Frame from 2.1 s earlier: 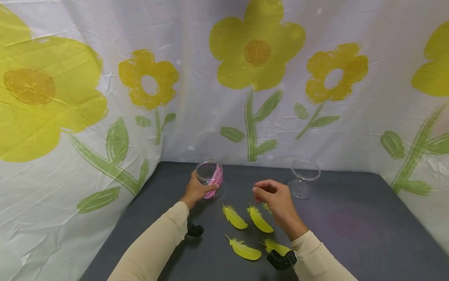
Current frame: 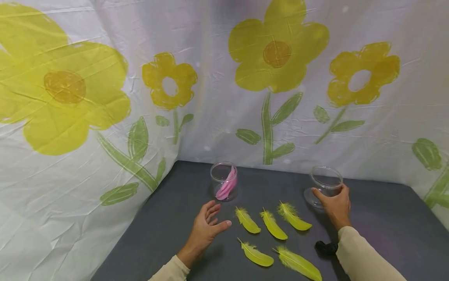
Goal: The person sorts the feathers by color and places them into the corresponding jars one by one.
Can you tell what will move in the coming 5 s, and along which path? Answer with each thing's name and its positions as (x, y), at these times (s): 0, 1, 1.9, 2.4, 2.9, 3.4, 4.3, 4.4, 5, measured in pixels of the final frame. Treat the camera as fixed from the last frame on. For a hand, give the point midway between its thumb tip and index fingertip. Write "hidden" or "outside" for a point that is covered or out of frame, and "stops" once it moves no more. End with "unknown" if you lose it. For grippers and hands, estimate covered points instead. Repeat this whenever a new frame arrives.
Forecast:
clear plastic jar: (324, 187) (336, 216) (340, 229) stops
yellow feather: (257, 255) (257, 255) (257, 256) (263, 246) (291, 222) (323, 216) (337, 242) stops
left hand: (219, 209) (229, 208) (238, 237) (242, 230) (265, 207) (299, 200) (318, 208) (315, 207) (278, 190)
right hand: (322, 185) (334, 215) (338, 229) stops

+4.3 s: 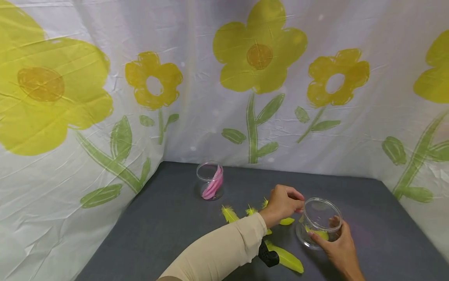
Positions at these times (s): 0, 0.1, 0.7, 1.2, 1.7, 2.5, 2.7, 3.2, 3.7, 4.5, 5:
yellow feather: (230, 215) (230, 215) (230, 215) (230, 215) (232, 217) (232, 217) (233, 217) (232, 218) (232, 219) (232, 220) (242, 208)
left hand: (300, 203) (297, 202) (262, 187) (228, 193) (220, 200) stops

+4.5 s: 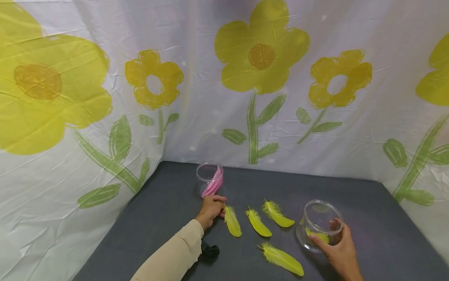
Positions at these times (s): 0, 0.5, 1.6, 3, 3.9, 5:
yellow feather: (232, 222) (242, 209) (313, 204) (314, 220) stops
left hand: (222, 203) (223, 202) (288, 190) (301, 199) (271, 187) (247, 198)

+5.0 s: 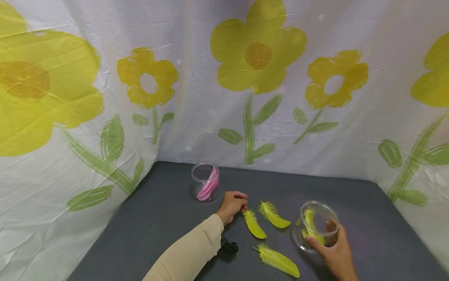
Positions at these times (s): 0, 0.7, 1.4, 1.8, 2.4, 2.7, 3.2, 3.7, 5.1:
yellow feather: (254, 225) (256, 225) (264, 204) (291, 200) (315, 217) (313, 229) (313, 229) (313, 229) hidden
left hand: (244, 199) (243, 203) (245, 183) (268, 178) (293, 193) (298, 200) (287, 200) (269, 201) (255, 243)

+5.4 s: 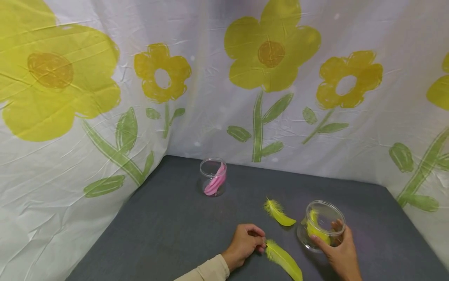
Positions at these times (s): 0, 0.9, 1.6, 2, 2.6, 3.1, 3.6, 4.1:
large yellow feather: (285, 260) (303, 208) (327, 214) (326, 212) (325, 220) (317, 230) hidden hidden
left hand: (262, 238) (276, 190) (303, 194) (302, 194) (311, 205) (309, 203) (288, 184) (271, 183)

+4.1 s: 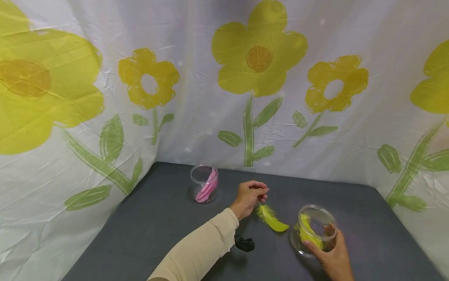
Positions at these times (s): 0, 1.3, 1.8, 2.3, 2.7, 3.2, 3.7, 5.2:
yellow feather: (272, 219) (271, 221) (272, 207) (298, 199) (313, 204) (319, 217) (317, 225) hidden
left hand: (263, 188) (257, 201) (259, 184) (280, 181) (294, 189) (304, 204) (305, 206) unknown

